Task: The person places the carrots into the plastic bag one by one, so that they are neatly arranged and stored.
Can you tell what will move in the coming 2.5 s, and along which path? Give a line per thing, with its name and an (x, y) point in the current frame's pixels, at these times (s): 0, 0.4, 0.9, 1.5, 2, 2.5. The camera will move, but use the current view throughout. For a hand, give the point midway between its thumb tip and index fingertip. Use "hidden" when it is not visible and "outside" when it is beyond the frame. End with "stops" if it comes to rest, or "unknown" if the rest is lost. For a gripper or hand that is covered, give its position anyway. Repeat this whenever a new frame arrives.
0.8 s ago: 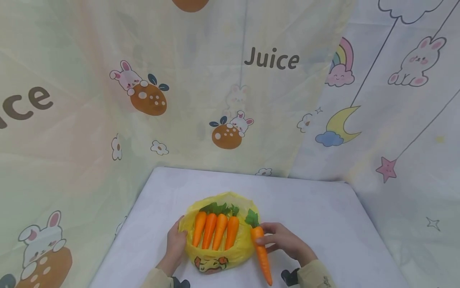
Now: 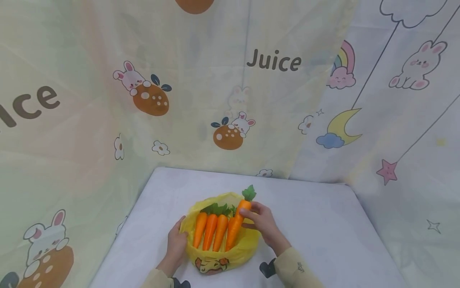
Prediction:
right hand: (243, 208) (241, 215) (243, 221) (247, 221) stops

